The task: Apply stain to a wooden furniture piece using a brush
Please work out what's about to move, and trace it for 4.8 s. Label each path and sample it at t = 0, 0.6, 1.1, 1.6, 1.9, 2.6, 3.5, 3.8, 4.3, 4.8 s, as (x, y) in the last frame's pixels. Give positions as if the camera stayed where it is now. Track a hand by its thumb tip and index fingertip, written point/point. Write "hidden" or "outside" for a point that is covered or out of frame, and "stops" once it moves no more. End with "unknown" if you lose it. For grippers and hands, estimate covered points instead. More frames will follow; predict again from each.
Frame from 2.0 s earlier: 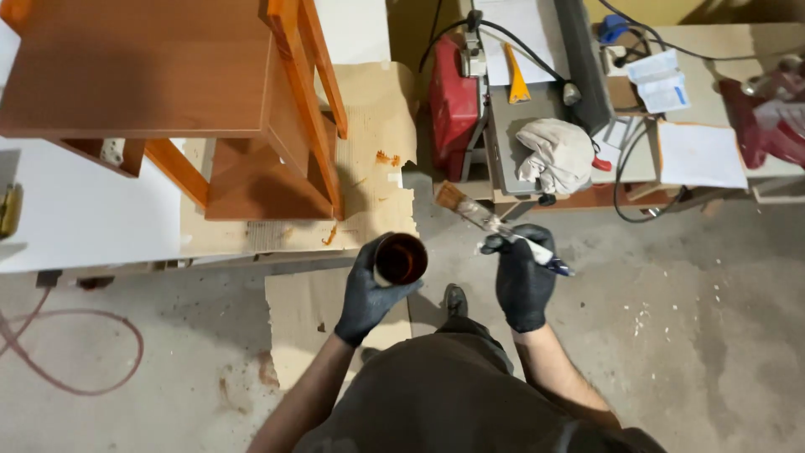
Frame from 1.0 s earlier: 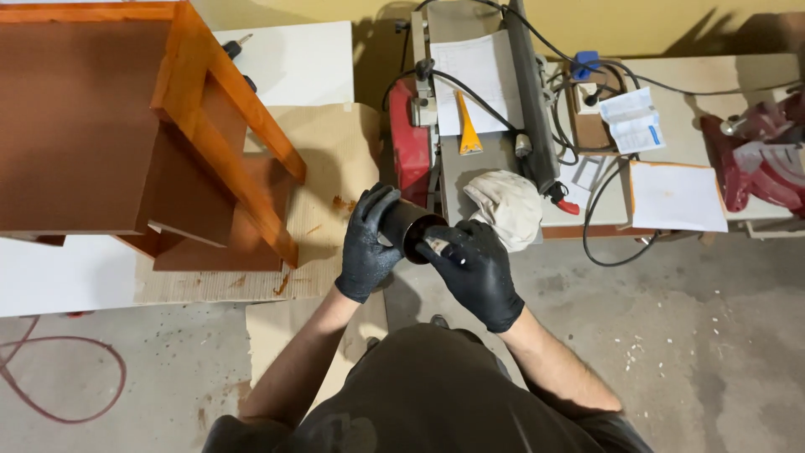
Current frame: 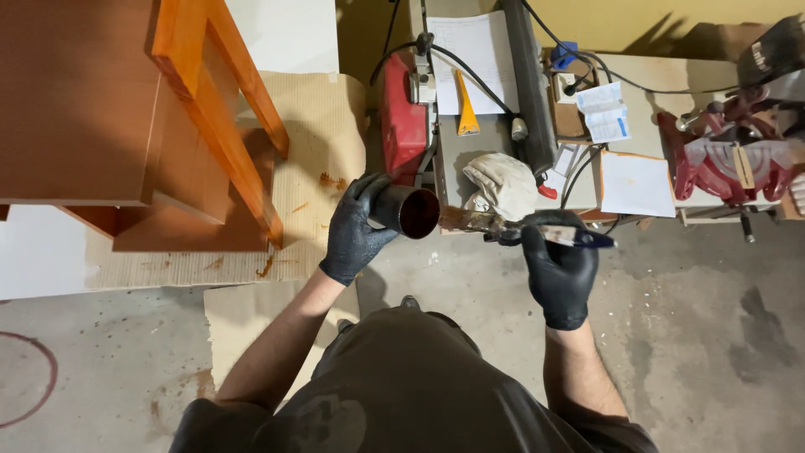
open stain can: (405, 210) (419, 167) (473, 127) (481, 128) stops
paintbrush with white and blue handle: (518, 229) (520, 238) (573, 250) (511, 203) (416, 236) (125, 427) outside outside outside outside
wooden nightstand with orange frame: (126, 126) (126, 126) (126, 126) (126, 126) (126, 126) (126, 126) (94, 89) (131, 77) (169, 70) (247, 71)
left hand: (406, 225)/(389, 178) (441, 195)/(418, 160) (486, 148)/(464, 124) (453, 189)/(449, 192) (414, 265)/(411, 250) (160, 431)/(155, 413) outside outside outside outside
right hand: (525, 225)/(536, 221) (532, 249)/(536, 249) (593, 265)/(584, 258) (542, 213)/(532, 210) (455, 230)/(436, 239) (216, 387)/(200, 381) (41, 50)/(12, 9) (101, 89)/(82, 54) (175, 175)/(168, 139) (265, 219)/(269, 174)

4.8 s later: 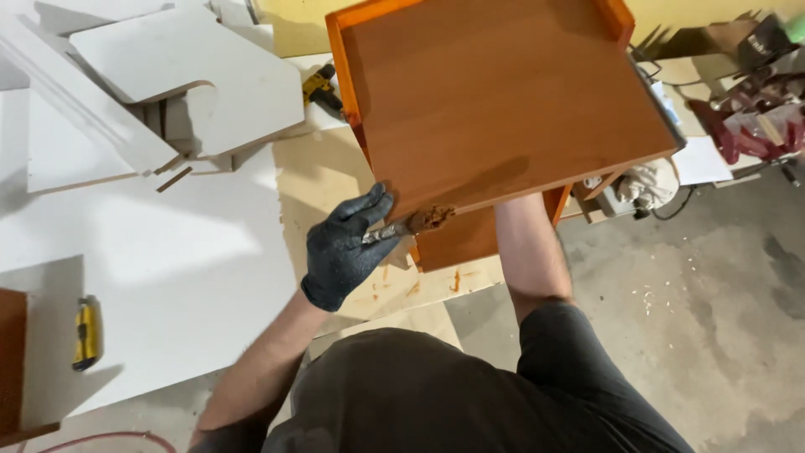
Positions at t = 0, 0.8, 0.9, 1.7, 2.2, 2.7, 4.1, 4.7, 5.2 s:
paintbrush with white and blue handle: (387, 232) (408, 250) (406, 251) (285, 229) (139, 217) (113, 189) (210, 175) (203, 178) (231, 196)
wooden nightstand with orange frame: (497, 113) (475, 110) (476, 110) (468, 117) (386, 164) (368, 189) (382, 192) stops
left hand: (400, 230)/(391, 200) (421, 243)/(413, 222) (421, 243)/(412, 222) (299, 240)/(290, 231) (117, 232)/(136, 213) (108, 158)/(99, 163) (227, 183)/(214, 183) (217, 186)/(208, 185) (233, 203)/(235, 193)
right hand: (553, 220)/(540, 186) (571, 153)/(543, 111) (577, 159)/(547, 116) (509, 156)/(522, 151) (359, 212)/(380, 205) (319, 246)/(340, 244) (315, 275)/(336, 263) (309, 281)/(331, 262) (308, 281)/(328, 264)

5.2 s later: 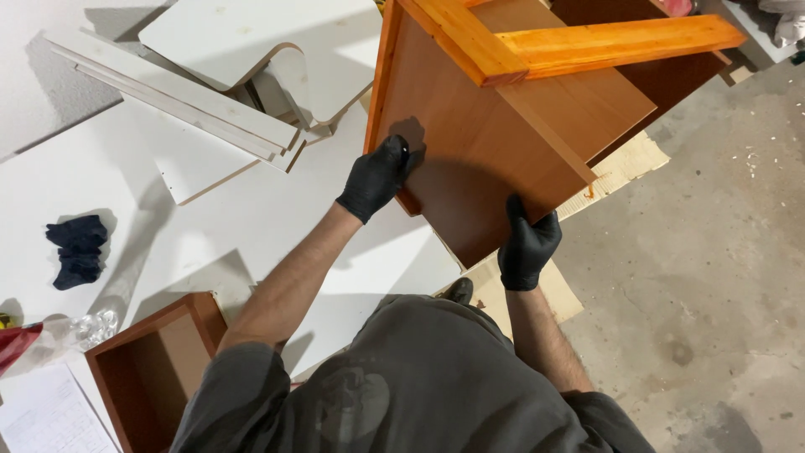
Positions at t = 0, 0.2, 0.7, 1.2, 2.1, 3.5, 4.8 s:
paintbrush with white and blue handle: (402, 151) (396, 148) (400, 156) (400, 164) (388, 152) (368, 149) (306, 183)
wooden nightstand with orange frame: (528, 107) (528, 106) (527, 106) (524, 107) (530, 105) (531, 107) (557, 42)
left hand: (408, 157)/(402, 147) (405, 151)/(401, 152) (420, 158)/(402, 166) (417, 163)/(404, 169) (405, 132)/(387, 142) (384, 129)/(370, 131) (263, 168)/(265, 172)
right hand: (508, 214)/(529, 192) (506, 213)/(529, 192) (507, 215)/(528, 194) (505, 214)/(526, 196) (510, 217)/(532, 195) (511, 214)/(531, 196) (650, 50)/(667, 32)

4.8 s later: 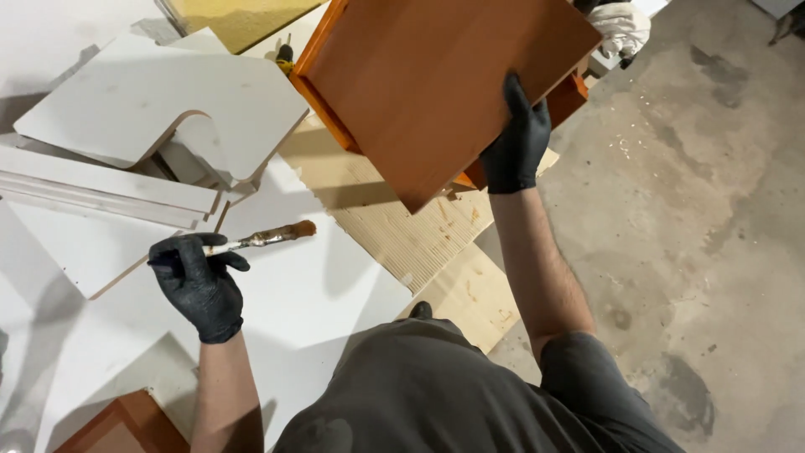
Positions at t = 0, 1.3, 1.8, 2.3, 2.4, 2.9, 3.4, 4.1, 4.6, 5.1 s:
paintbrush with white and blue handle: (237, 244) (328, 243) (355, 297) (547, 216) (595, 178) (732, 47) (733, 3) (598, 39) (614, 17) outside
wooden nightstand with orange frame: (440, 82) (532, 10) (495, 52) (503, 52) stops
left hand: (187, 238)/(190, 243) (292, 249)/(292, 256) (320, 318)/(318, 325) (581, 287)/(574, 267) (619, 240)/(619, 215) (763, 109)/(773, 83) (646, 106)/(642, 78) (638, 1)/(636, 0) (644, 48)/(647, 30) outside
right hand: (510, 80)/(520, 65) (603, 31)/(633, 11) (601, 58)/(589, 52) (645, 130)/(611, 157) (650, 159)/(652, 151) (739, 83)/(722, 73) (737, 6)/(738, 9) (609, 35)/(606, 35) (627, 19)/(632, 15) outside

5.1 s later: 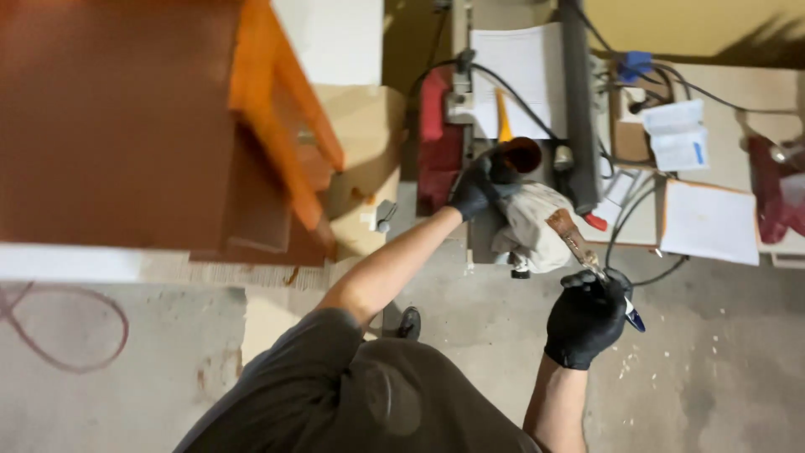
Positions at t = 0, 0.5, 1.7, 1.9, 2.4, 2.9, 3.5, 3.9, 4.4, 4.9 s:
open stain can: (516, 160) (399, 258) (296, 378) (302, 381) (311, 384) (304, 386) (292, 371) (296, 344) (291, 315) (279, 314)
paintbrush with white and blue handle: (595, 268) (496, 294) outside outside (366, 447) (351, 452) (345, 423) (406, 287) (351, 199) (369, 222)
left hand: (523, 183)/(512, 165) (405, 285)/(385, 240) (288, 409)/(266, 370) (293, 413)/(274, 371) (300, 416)/(286, 372) (294, 418)/(278, 376) (288, 407)/(272, 358) (288, 361)/(279, 327) (309, 334)/(271, 300) (292, 332)/(258, 300)
right hand: (613, 287)/(609, 276) (511, 293)/(515, 296) outside outside (362, 444)/(366, 443) outside/(353, 448) (342, 428)/(344, 419) (409, 279)/(416, 282) (376, 196)/(364, 196) (384, 224)/(382, 222)

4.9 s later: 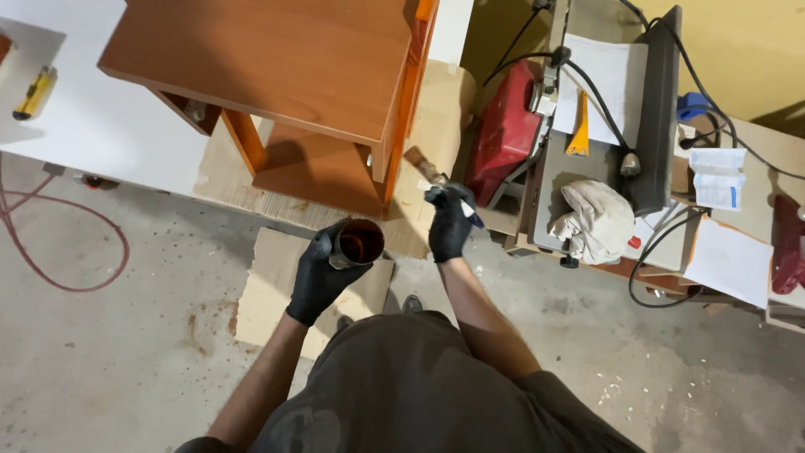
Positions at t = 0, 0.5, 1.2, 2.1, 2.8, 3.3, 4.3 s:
paintbrush with white and blue handle: (443, 185) (442, 193) (433, 210) (446, 188) (449, 147) (470, 111) (435, 141)
right hand: (457, 190)/(455, 188) (476, 204)/(450, 192) (447, 206)/(445, 203) (454, 197)/(446, 193) (478, 157)/(456, 143) (482, 118)/(475, 109) (438, 135)/(439, 135)

